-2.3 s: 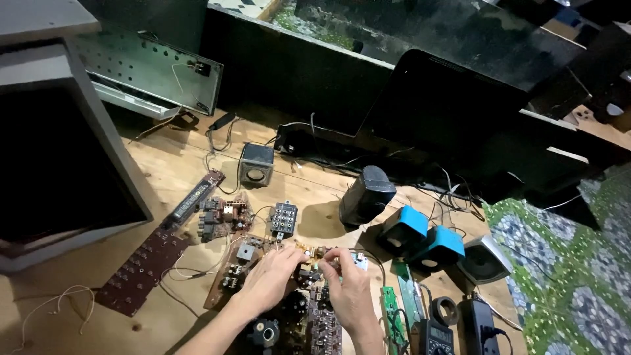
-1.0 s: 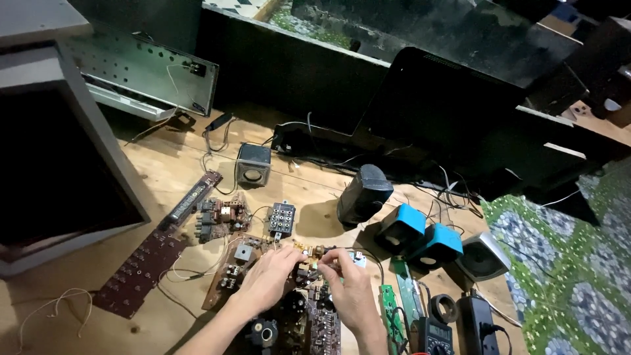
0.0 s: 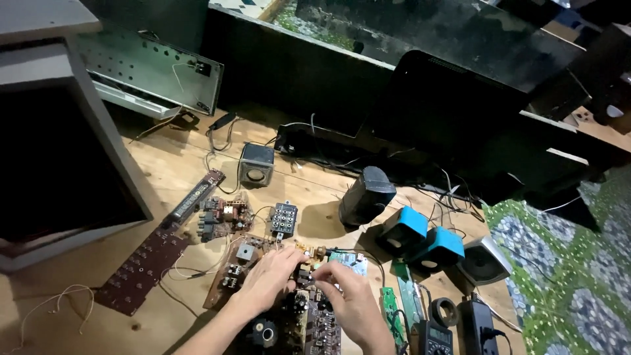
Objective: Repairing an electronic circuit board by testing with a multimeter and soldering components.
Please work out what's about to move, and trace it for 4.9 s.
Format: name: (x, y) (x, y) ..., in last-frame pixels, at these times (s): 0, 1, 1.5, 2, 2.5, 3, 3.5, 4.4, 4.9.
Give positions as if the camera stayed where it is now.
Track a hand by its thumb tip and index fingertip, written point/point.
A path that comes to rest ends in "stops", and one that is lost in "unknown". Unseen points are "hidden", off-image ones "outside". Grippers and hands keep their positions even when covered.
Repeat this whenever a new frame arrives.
small thin metal tool: (314, 280) (313, 278) (318, 276) (314, 275) (318, 273) (337, 277) (352, 306) (350, 315) (349, 312)
left hand: (286, 283)/(304, 259) (289, 279)/(303, 259) (289, 285)/(304, 257) (286, 280)/(304, 259) (287, 283)/(303, 261) (282, 276)/(302, 255) (307, 336)/(312, 326) outside/(322, 350) outside/(322, 350)
right hand: (319, 286)/(315, 281) (320, 281)/(316, 277) (328, 282)/(323, 277) (321, 282)/(318, 280) (324, 273)/(323, 274) (344, 279)/(346, 261) (356, 306)/(358, 292) (357, 315)/(357, 308) (353, 313)/(355, 308)

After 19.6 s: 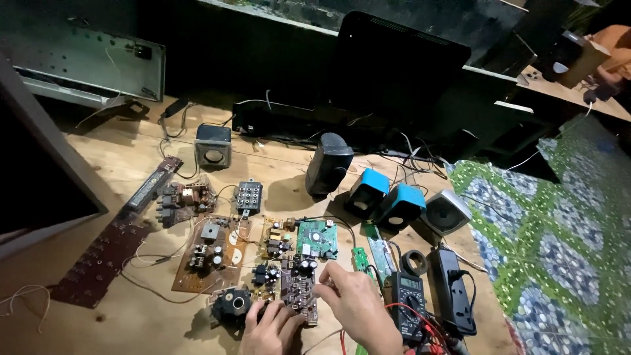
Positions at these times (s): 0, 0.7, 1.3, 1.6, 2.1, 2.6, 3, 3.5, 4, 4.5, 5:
small thin metal tool: (313, 293) (313, 298) (313, 294) (315, 297) (314, 298) (314, 298) (315, 301) (315, 301) (314, 291) (315, 290) (318, 280)
right hand: (318, 290)/(328, 290) (319, 296)/(327, 294) (321, 291)/(329, 291) (323, 294)/(331, 294) (322, 295)/(329, 296) (322, 293)/(330, 294) (322, 299)/(330, 299) (322, 297)/(330, 298) (325, 285)/(330, 284) (324, 282)/(332, 285) (326, 275)/(334, 276)

